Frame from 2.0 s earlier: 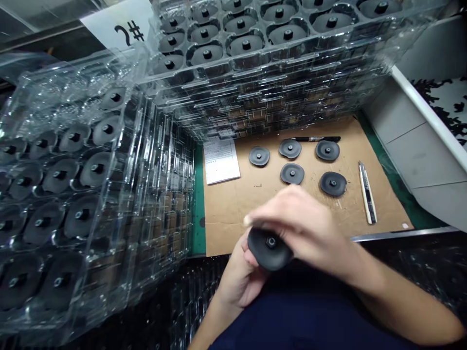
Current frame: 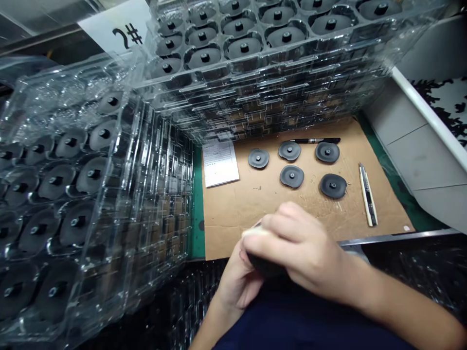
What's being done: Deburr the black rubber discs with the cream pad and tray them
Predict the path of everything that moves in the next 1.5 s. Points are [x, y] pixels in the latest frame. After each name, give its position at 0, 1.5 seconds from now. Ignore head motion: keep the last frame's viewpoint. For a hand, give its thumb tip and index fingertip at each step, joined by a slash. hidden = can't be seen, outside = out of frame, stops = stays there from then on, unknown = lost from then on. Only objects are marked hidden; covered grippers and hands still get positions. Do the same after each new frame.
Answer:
cream deburring pad: [253, 232] [255, 245]
right hand: [267, 238]/[249, 242] [277, 244]/[256, 242]

